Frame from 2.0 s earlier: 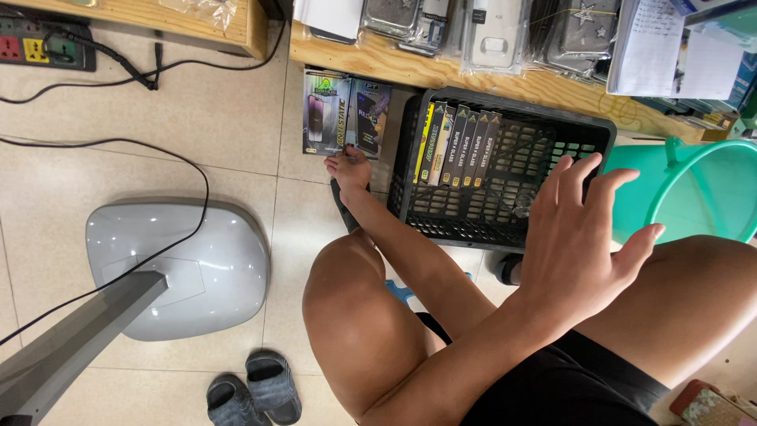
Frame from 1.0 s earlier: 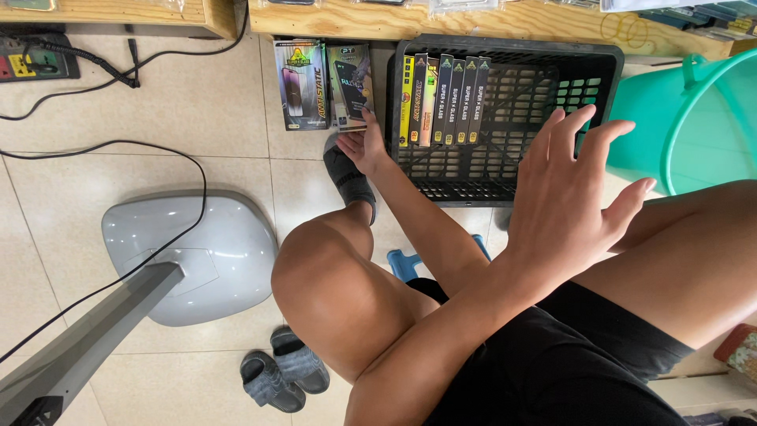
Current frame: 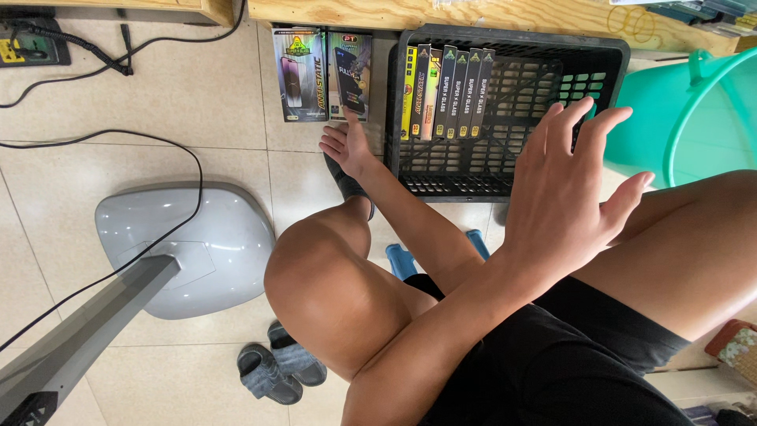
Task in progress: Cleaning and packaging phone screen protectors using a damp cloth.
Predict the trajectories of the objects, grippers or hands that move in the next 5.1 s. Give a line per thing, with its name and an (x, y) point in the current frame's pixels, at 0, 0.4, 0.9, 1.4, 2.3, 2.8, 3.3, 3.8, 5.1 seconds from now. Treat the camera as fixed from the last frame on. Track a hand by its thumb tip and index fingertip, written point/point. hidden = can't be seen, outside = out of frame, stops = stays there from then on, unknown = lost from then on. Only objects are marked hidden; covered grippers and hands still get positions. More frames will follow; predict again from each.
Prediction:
grey cleaning cloth: hidden hidden hidden (713, 124) (620, 115) (640, 119) (645, 142) (634, 131) (738, 136)
left hand: (647, 176)/(621, 114) (658, 182)/(636, 119) (675, 171)/(654, 116) (674, 174)/(676, 146) (712, 156)/(704, 155) (675, 110)/(636, 105) (653, 121)/(614, 134) (641, 115)/(610, 127) (700, 149)/(712, 144)
right hand: (344, 103)/(336, 122) (338, 104)/(339, 116) (354, 138)/(340, 139) (681, 163)/(676, 190) (600, 130)/(614, 110) (627, 118)/(618, 138) (683, 117)/(652, 135) (662, 113)/(647, 135) outside

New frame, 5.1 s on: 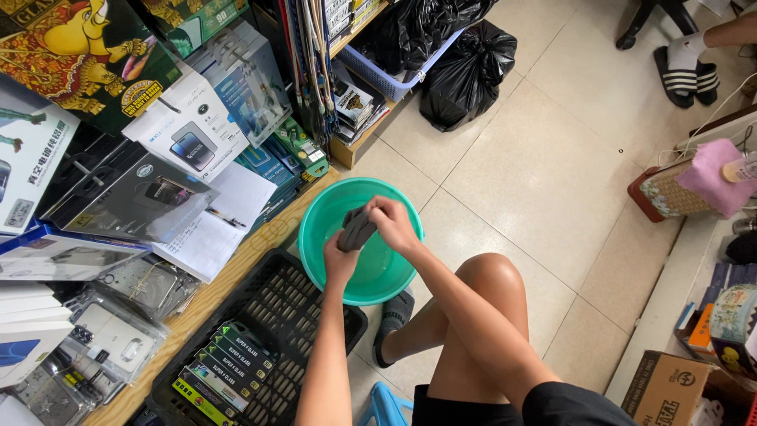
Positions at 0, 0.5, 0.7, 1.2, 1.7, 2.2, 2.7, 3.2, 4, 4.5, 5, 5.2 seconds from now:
grey cleaning cloth: (357, 227) (334, 239) (341, 238) (355, 245) (359, 254) (358, 258) (359, 242) (355, 252) (360, 241) (353, 238) (349, 220) (363, 205)
left hand: (358, 245)/(360, 236) (349, 219)/(327, 227) (341, 221)/(321, 220) (336, 225)/(339, 227) (345, 209)/(368, 216) (326, 225)/(346, 231) (347, 248)/(357, 235) (354, 245)/(352, 250) (353, 253)/(354, 248) (342, 252)/(326, 225) (365, 254)/(366, 235) (361, 259)/(369, 241)
right hand: (369, 213)/(364, 214) (357, 264)/(355, 229) (351, 253)/(349, 238) (357, 254)/(356, 236) (345, 263)/(352, 262) (359, 262)/(362, 258) (354, 258)/(360, 261) (347, 275)/(360, 270) (365, 247)/(371, 245) (356, 254)/(365, 235) (343, 230)/(355, 216) (358, 217)/(367, 199)

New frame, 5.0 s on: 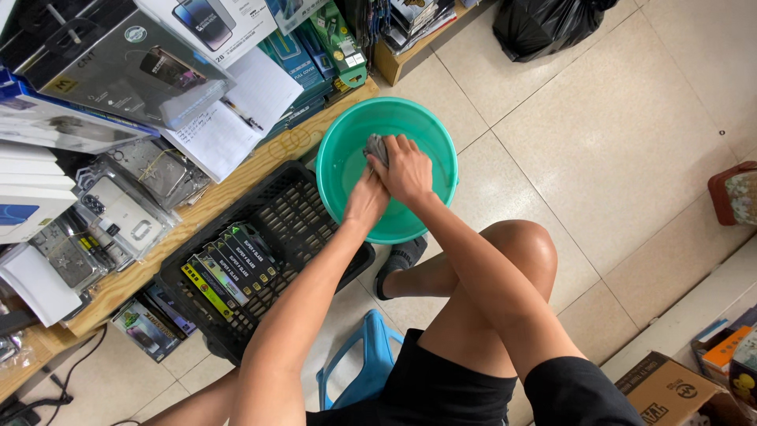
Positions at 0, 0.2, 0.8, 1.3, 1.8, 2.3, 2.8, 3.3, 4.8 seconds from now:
grey cleaning cloth: (377, 150) (396, 136) (375, 166) (378, 156) (360, 183) (386, 153) (390, 144) (382, 148) (386, 161)
left hand: (387, 190)/(392, 170) (381, 195)/(395, 178) (359, 149)/(390, 138) (363, 135)/(384, 134) (356, 134)/(373, 124) (353, 146)/(384, 136) (350, 147)/(386, 137) (363, 144)/(384, 132) (361, 211)/(362, 208)
right hand: (367, 161)/(385, 148) (388, 149)/(403, 129) (421, 119)/(388, 102) (372, 168)/(377, 136) (350, 193)/(353, 164) (373, 157)/(382, 138) (377, 144)/(384, 123) (367, 155)/(378, 137) (384, 168)/(385, 158)

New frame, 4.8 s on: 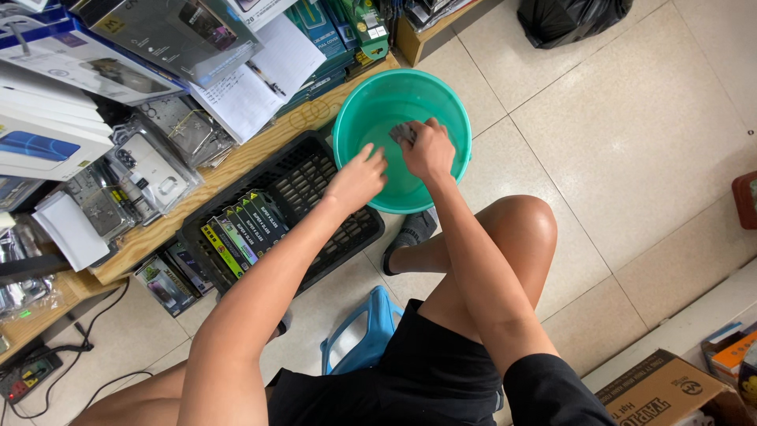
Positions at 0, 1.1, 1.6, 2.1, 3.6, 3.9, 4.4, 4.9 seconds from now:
grey cleaning cloth: (405, 134) (203, 269) (212, 282) (164, 280) (214, 209) (192, 214) (189, 191) (156, 202)
left hand: (377, 182)/(378, 180) (150, 270)/(144, 229) (165, 261)/(139, 225) (112, 264)/(122, 251) (159, 234)/(186, 211) (155, 239)/(148, 232) (100, 238)/(101, 244) (50, 243)/(51, 246)
right hand: (402, 140)/(404, 131) (217, 258)/(225, 272) (210, 248)/(210, 247) (188, 277)/(186, 251) (240, 176)/(238, 154) (245, 166)/(244, 153) (269, 132)/(267, 110) (258, 149)/(244, 125)

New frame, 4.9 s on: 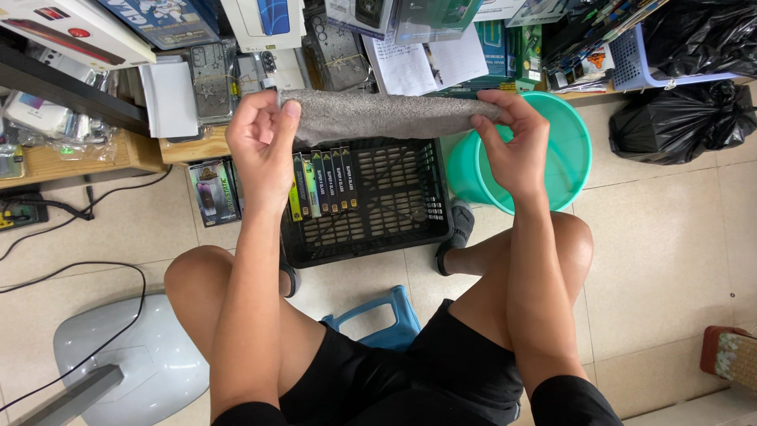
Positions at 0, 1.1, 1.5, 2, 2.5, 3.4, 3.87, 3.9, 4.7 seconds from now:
grey cleaning cloth: (384, 117) (369, 126) (367, 121) (362, 117) (362, 121) (393, 127) (429, 132) (430, 132) (446, 134)
left hand: (291, 104)/(288, 106) (271, 116)/(266, 113) (280, 115)/(270, 106) (278, 114)/(270, 94) (278, 115)/(269, 94) (320, 133)/(300, 92) (366, 169)/(326, 90) (366, 169)/(327, 90) (366, 179)/(348, 104)
right hand: (477, 119)/(486, 95) (487, 106)/(486, 106) (482, 105)/(483, 106) (482, 108)/(481, 112) (482, 108)/(487, 98) (513, 99)/(502, 102) (564, 92)/(555, 78) (566, 91)/(556, 78) (582, 83)/(571, 72)

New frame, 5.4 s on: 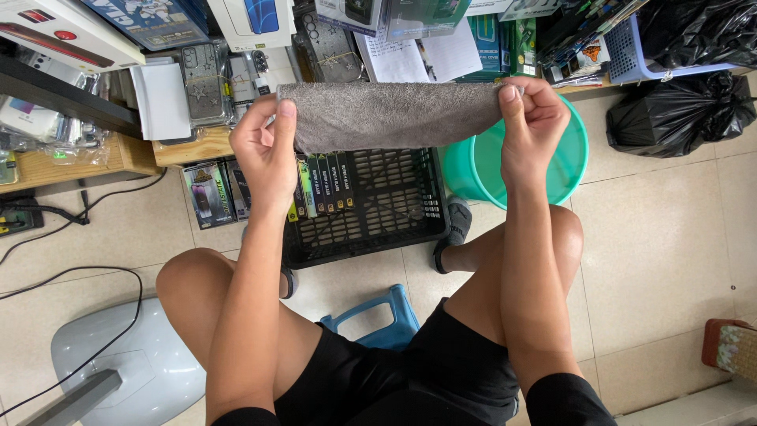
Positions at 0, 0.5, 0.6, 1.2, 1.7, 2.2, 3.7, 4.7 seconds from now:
grey cleaning cloth: (393, 115) (388, 116) (385, 118) (390, 135) (388, 128) (376, 147) (433, 100) (552, 90)
left hand: (289, 107)/(296, 108) (279, 114)/(278, 111) (272, 109)/(271, 100) (358, 130)/(348, 116) (391, 149)/(371, 118) (376, 157)/(372, 136) (429, 175)/(437, 160) (347, 190)/(343, 178)
right hand: (508, 89)/(504, 89) (509, 91)/(508, 90) (513, 93)/(515, 88) (423, 123)/(429, 120) (403, 145)/(385, 136) (388, 174)/(397, 146) (483, 117)/(433, 98) (598, 99)/(571, 67)

